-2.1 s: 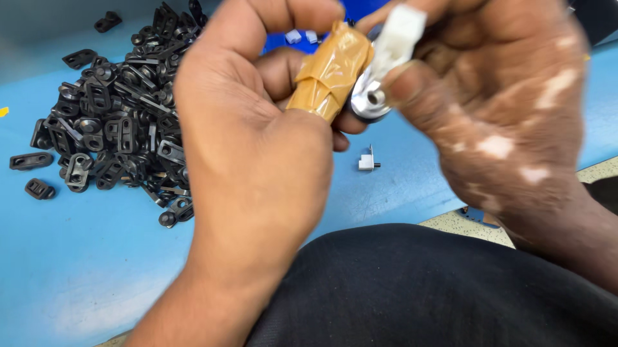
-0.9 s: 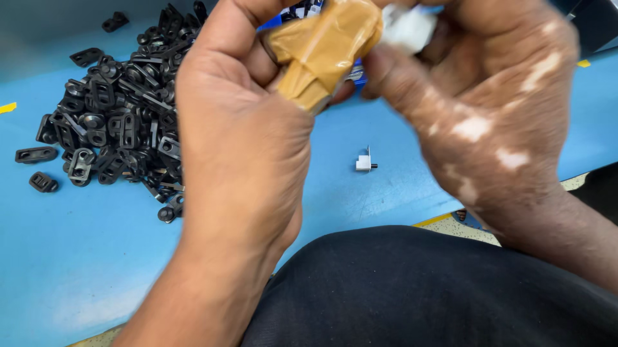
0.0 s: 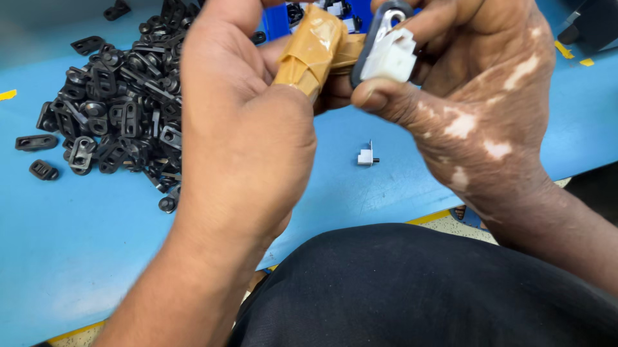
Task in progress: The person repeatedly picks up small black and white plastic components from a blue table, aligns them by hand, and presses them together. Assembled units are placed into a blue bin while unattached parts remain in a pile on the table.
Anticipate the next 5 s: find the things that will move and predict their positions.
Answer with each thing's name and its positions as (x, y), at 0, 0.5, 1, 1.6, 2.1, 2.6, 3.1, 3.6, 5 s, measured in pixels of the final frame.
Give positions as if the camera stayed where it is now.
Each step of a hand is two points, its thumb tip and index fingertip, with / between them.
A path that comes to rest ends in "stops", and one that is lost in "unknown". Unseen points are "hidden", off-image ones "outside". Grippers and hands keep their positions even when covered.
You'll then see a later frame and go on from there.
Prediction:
white switch with metal tab: (366, 156) (366, 156) (349, 129) (375, 88) hidden hidden hidden hidden hidden
black rubber cover: hidden (245, 190) (307, 190) (325, 130) (375, 123) (361, 101) (381, 62) (382, 47) (381, 58)
left hand: (323, 82)/outside (247, 198)/(233, 182) (278, 208)/(303, 177) (297, 133)/(316, 116) (336, 102)/(345, 73) (332, 97)/(331, 57) (354, 86)/(342, 57) (349, 59)/(336, 29) (336, 91)/(339, 33)
right hand: (371, 103)/(410, 43) (410, 59)/(403, 33) (356, 139)/(347, 111) (369, 105)/(372, 72) (365, 96)/(358, 53) (378, 89)/(401, 32) (374, 87)/(419, 26) (413, 65)/(418, 54) (360, 130)/(419, 47)

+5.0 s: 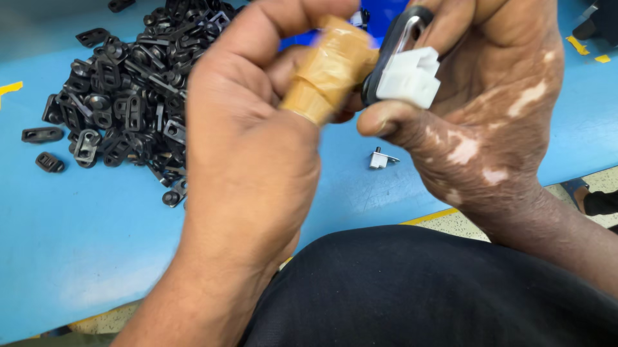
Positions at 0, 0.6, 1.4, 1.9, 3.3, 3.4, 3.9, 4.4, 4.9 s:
white switch with metal tab: (408, 77) (357, 7) hidden hidden hidden hidden hidden hidden hidden
white switch with metal tab: hidden hidden hidden hidden (366, 141) (371, 136) (402, 127) (352, 136) (344, 162)
left hand: (341, 86)/(346, 27) (272, 120)/(295, 124) (236, 187)/(174, 152) (250, 201)/(206, 175) (307, 135)/(313, 114) (317, 128)/(324, 111) (286, 180)/(313, 153) (258, 217)/(258, 188) (299, 188)/(299, 173)
right hand: (365, 127)/(428, 42) (380, 30)/outside (353, 135)/(372, 98) (336, 177)/(339, 153) (356, 153)/(369, 141) (361, 145)/(376, 133) (395, 136)/(411, 125) (350, 137)/(360, 136) (334, 172)/(343, 158)

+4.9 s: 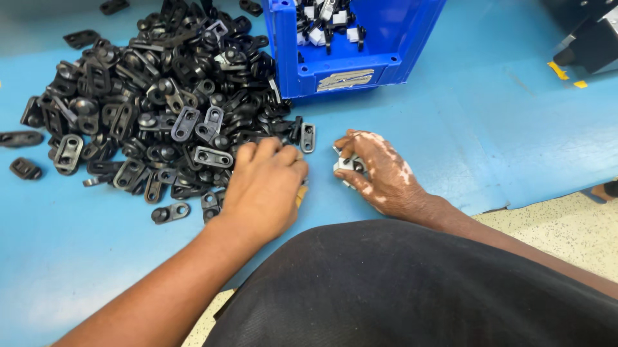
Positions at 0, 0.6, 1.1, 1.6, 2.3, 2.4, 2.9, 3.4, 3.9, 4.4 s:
white switch with metal tab: (346, 166) (414, 119) (379, 109) (369, 114) (368, 88) (368, 90) (397, 27) (391, 46) (452, 28) (471, 37)
black rubber cover: hidden hidden (308, 162) (340, 140) (332, 100) (330, 96) (386, 89) (361, 105) (406, 56) (410, 46)
left hand: (301, 190)/(302, 175) (311, 159)/(320, 147) (291, 188)/(315, 134) (318, 141)/(328, 114) (316, 94)/(346, 71) (304, 116)/(331, 96) (360, 58)/(374, 17) (365, 52)/(364, 18) (370, 50)/outside outside
right hand: (336, 176)/(345, 162) (420, 105)/(407, 101) (380, 117)/(373, 101) (368, 124)/(361, 105) (375, 109)/(371, 75) (379, 105)/(375, 74) (405, 34)/(395, 22) (380, 74)/(409, 28) (438, 57)/(464, 6) (418, 50)/(424, 28)

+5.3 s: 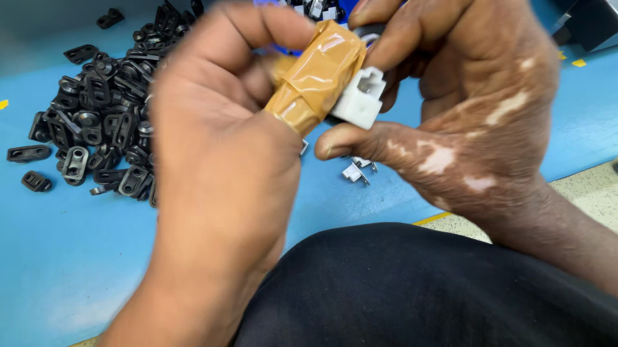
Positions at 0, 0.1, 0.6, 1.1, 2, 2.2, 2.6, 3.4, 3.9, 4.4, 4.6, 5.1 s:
white switch with metal tab: (359, 98) (361, 95) (385, 110) hidden hidden hidden hidden hidden hidden hidden hidden hidden
black rubber cover: (365, 37) (340, 70) (361, 100) hidden hidden hidden hidden hidden hidden hidden hidden hidden
white switch with metal tab: (348, 153) (348, 153) (348, 153) (338, 148) (329, 144) (332, 128) (358, 107) (326, 100) (347, 53) (339, 77) (345, 70) hidden
black rubber cover: hidden hidden hidden hidden hidden (267, 139) (290, 144) (307, 93) (334, 84) (328, 125) (337, 76) (333, 46)
left hand: (331, 54)/(314, 17) (330, 25)/outside (274, 131)/(282, 109) (288, 163)/(287, 148) (272, 153)/(283, 125) (261, 143)/(273, 129) (275, 119)/(294, 120) (286, 103)/(309, 101) (320, 115)/(319, 50) (321, 77)/(317, 59) (316, 88)/(310, 66) (297, 66)/(288, 32)
right hand: (317, 143)/(367, 40) (328, 152)/(378, 51) (395, 157)/(386, 96) (350, 158)/(353, 137) (328, 156)/(317, 140) (334, 144)/(333, 129) (348, 129)/(329, 97) (340, 110)/(336, 81) (347, 84)/(350, 34) (335, 96)/(357, 48) (329, 95)/(366, 47) (352, 67)/(369, 55)

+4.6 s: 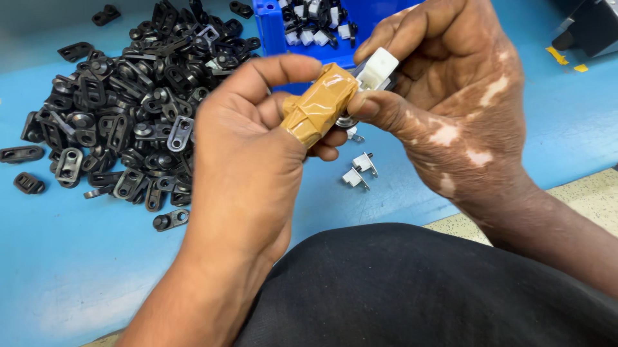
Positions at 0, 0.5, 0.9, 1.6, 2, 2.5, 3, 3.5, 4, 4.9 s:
white switch with metal tab: (376, 71) (409, 41) (397, 40) (389, 80) (380, 101) (378, 102) hidden hidden hidden hidden
black rubber cover: (355, 77) (354, 46) (334, 19) (392, 29) (386, 60) (360, 97) hidden hidden hidden hidden
white switch with metal tab: (363, 163) (363, 163) (363, 163) (363, 163) (363, 163) (363, 163) (384, 150) (381, 97) (383, 84) (408, 46)
black rubber cover: hidden hidden hidden hidden hidden hidden (309, 149) (345, 128) (336, 88) (366, 107)
left hand: (332, 89)/(325, 66) (317, 66)/(307, 32) (331, 63)/(308, 11) (363, 65)/(348, 14) (354, 100)/(350, 46) (304, 159)/(297, 137) (309, 133)/(315, 119) (324, 108)/(326, 106) (319, 96)/(344, 100) (368, 42)/(382, 17)
right hand: (350, 96)/(387, 48) (377, 68)/(389, 55) (359, 61)/(369, 30) (359, 115)/(409, 52) (350, 145)/(410, 84) (375, 133)/(369, 82) (389, 162)/(380, 146) (376, 120)/(379, 80) (383, 105)/(381, 79) (400, 90)/(424, 30)

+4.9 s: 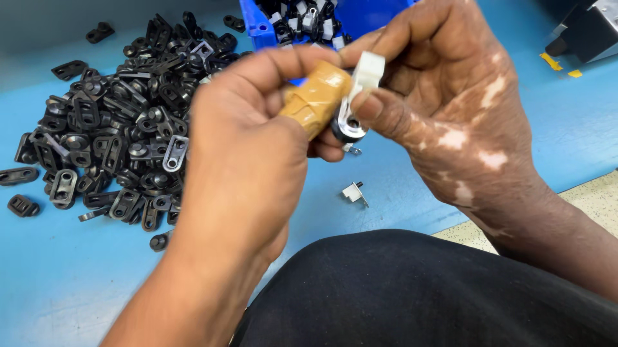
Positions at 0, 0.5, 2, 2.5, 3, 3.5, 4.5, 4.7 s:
white switch with metal tab: (365, 79) (426, 45) (423, 80) (403, 212) hidden hidden hidden hidden
black rubber cover: (342, 127) (410, 37) (394, 60) hidden hidden hidden hidden hidden
white switch with metal tab: (352, 193) (352, 193) (352, 193) (352, 193) (348, 178) (364, 103) (388, 88) (383, 56)
black rubber cover: hidden hidden hidden hidden (297, 121) (332, 114) (338, 95) (375, 118)
left hand: (340, 67)/(352, 43) (327, 72)/(329, 39) (365, 68)/(361, 14) (327, 166)/(328, 125) (294, 131)/(294, 116) (333, 144)/(333, 105) (318, 91)/(339, 105) (368, 82)/(350, 46)
right hand: (371, 111)/(390, 55) (372, 76)/(401, 46) (378, 142)/(431, 69) (374, 229)/(365, 192) (341, 190)/(338, 165) (361, 121)/(360, 80) (381, 96)/(371, 57) (386, 79)/(376, 38)

